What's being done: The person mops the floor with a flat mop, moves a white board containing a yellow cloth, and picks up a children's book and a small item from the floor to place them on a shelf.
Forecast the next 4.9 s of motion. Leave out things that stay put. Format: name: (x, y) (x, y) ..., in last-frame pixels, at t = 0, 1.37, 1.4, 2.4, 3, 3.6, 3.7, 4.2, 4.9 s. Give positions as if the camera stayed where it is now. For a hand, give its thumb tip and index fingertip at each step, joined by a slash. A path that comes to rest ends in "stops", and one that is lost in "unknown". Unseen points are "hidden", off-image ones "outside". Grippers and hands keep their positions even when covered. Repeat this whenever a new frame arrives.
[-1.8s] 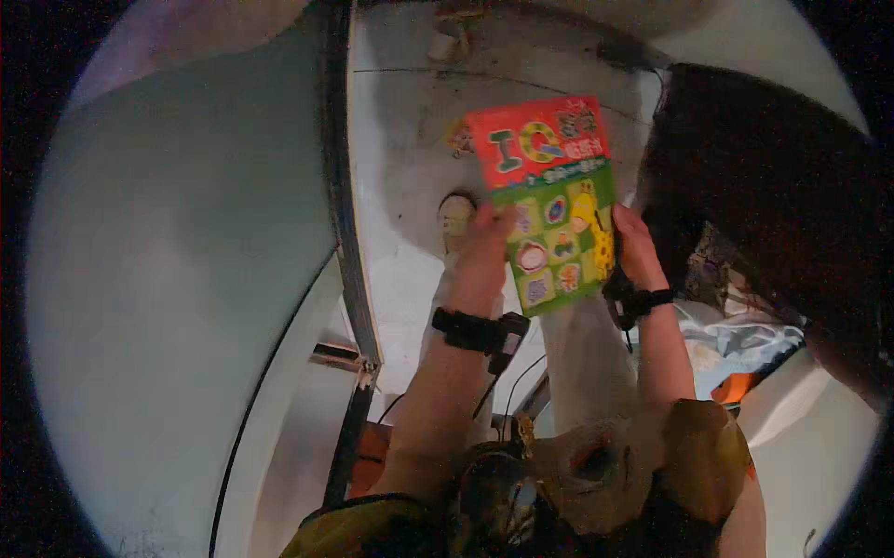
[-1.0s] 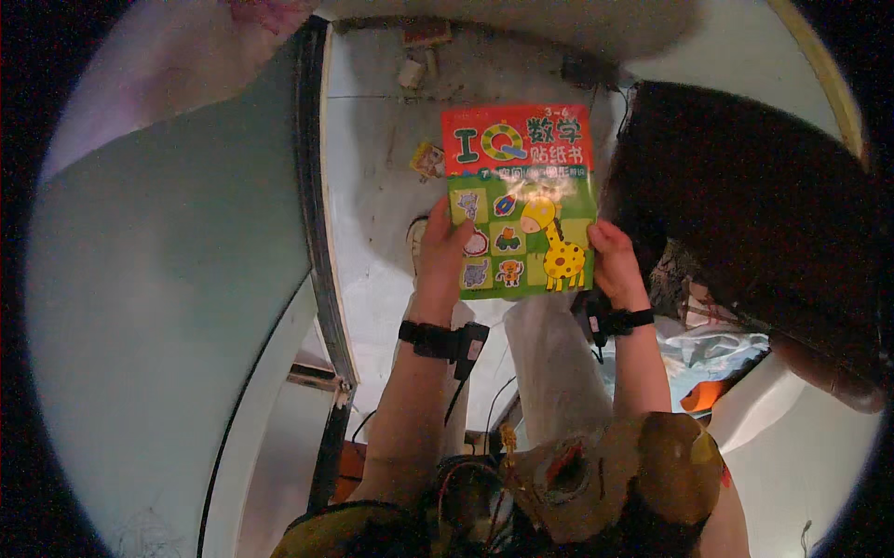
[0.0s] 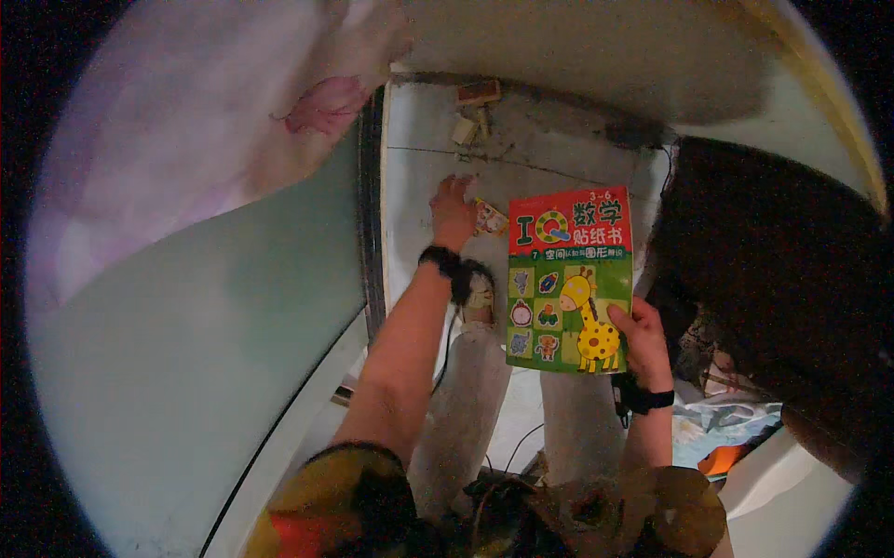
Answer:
children's sticker book: (568, 282) (574, 274) (566, 275) (552, 300) (514, 284) (490, 255) (494, 259) (517, 267) (477, 258)
cream slicker brush: (479, 98) (440, 140) (433, 139) (509, 249) hidden hidden hidden hidden hidden
black power cord: (670, 165) (670, 165) (670, 165) (670, 165) (670, 165) (655, 198) (593, 251) (494, 301) (466, 305)
left hand: (470, 199)/(468, 173) (449, 146)/(436, 133) (446, 146)/(431, 136) (508, 271)/(501, 256) (476, 319)/(469, 301) (450, 306)/(438, 283) (452, 305)/(439, 281) (473, 291)/(484, 283) (444, 290)/(433, 278)
right hand: (613, 308)/(607, 295) (615, 301)/(611, 295) (611, 301)/(607, 295) (560, 299)/(568, 268) (497, 370)/(481, 336) (631, 239)/(635, 230) (602, 251)/(599, 233) (498, 321)/(487, 304) (635, 243)/(642, 225)

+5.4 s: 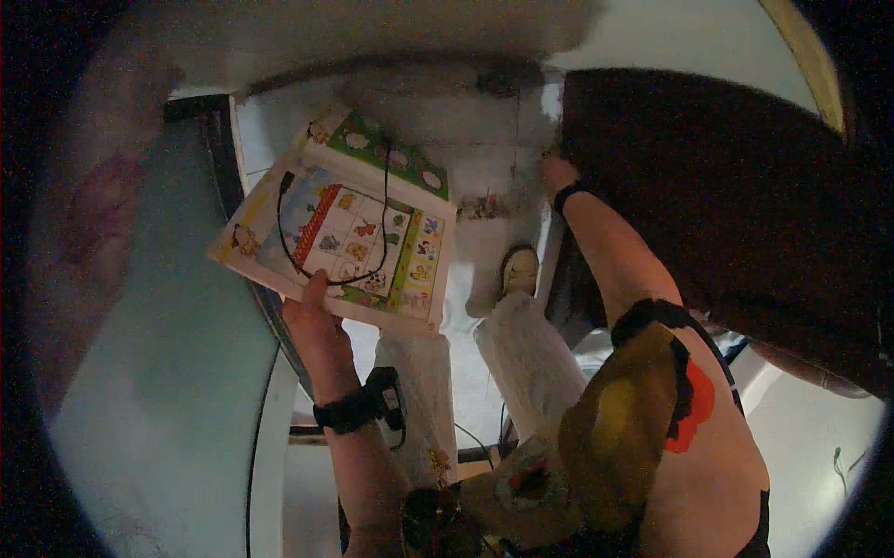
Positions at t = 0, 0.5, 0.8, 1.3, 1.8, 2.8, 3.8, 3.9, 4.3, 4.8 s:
children's sticker book: (346, 223) (343, 217) (334, 233) (354, 223) (403, 191) (445, 271) (627, 230) (627, 200) (666, 248) (659, 229)
cream slicker brush: hidden hidden hidden hidden hidden hidden (560, 331) (574, 340) (343, 341) (226, 321)
black power cord: (341, 282) (346, 274) (339, 292) (352, 277) (228, 475) (447, 519) (614, 557) (640, 543) (602, 514) (609, 471)
black power adapter: (503, 82) (512, 95) (454, 177) (479, 181) hidden hidden hidden hidden hidden (441, 267)
left hand: (321, 278)/(305, 268) (327, 282)/(302, 255) (312, 286)/(291, 275) (327, 271)/(311, 256) (333, 295)/(322, 254) (364, 339)/(362, 295) (569, 381)/(554, 355) (587, 391)/(570, 355) (360, 373)/(350, 362) (261, 345)/(260, 345)
right hand: (539, 161)/(558, 150) (529, 108)/(527, 96) (491, 172)/(481, 160) (530, 155)/(516, 147) (360, 292)/(310, 278) (558, 319)/(554, 282) (593, 337)/(575, 312) (606, 339)/(593, 311) (705, 278)/(684, 257) (696, 282)/(675, 276)

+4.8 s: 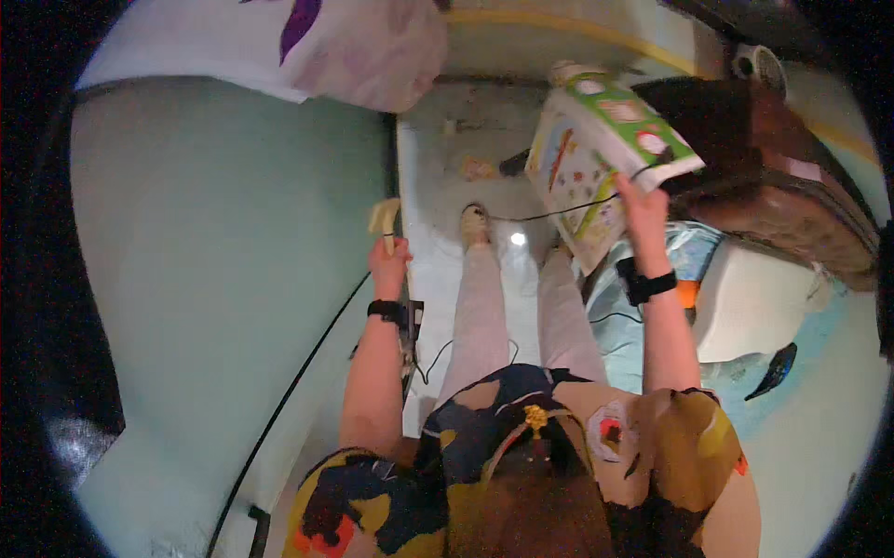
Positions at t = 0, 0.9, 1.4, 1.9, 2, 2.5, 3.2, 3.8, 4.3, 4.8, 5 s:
children's sticker book: (601, 156) (571, 132) (578, 149) (559, 194) (577, 185) (595, 151) (632, 141) (559, 103) (632, 172) (619, 180) (633, 169)
cream slicker brush: (386, 219) (542, 129) (510, 109) (447, 94) (533, 131) (551, 138) (390, 250) (547, 142) outside outside outside
black power cord: (573, 209) (539, 232) (528, 184) (542, 264) (551, 246) (562, 199) (522, 208) (535, 311) (632, 18) (650, 44) (645, 60)
left hand: (406, 235)/(403, 238) (565, 173)/(563, 164) (539, 162)/(535, 157) (487, 128)/(484, 131) (552, 172)/(547, 172) (575, 183)/(571, 185) (401, 271)/(397, 275) (561, 189)/(547, 185) (578, 0)/(571, 11) (588, 3)/outside (590, 13)/(574, 8)
right hand: (620, 173)/(620, 181) (560, 223)/(563, 203) (573, 218)/(577, 206) (597, 203)/(587, 191) (602, 196)/(591, 185) (599, 193)/(587, 195) (656, 153)/(655, 154) (559, 180)/(560, 173) (618, 212)/(618, 205) (624, 218)/(623, 205) (640, 190)/(636, 185)

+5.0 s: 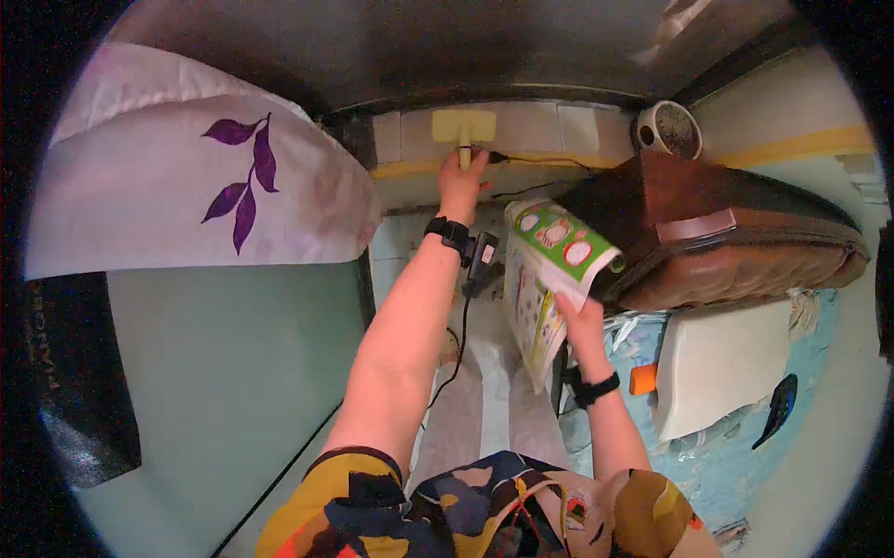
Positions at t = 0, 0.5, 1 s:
children's sticker book: (552, 279) (551, 288) (486, 348)
cream slicker brush: (464, 130) (472, 173) (519, 340)
black power cord: (566, 167) (547, 200) (528, 233)
left hand: (488, 152)/(480, 147) (484, 201)/(471, 200) (505, 372)/(508, 344)
right hand: (559, 296)/(559, 291) (558, 307)/(556, 304) (512, 354)/(513, 348)

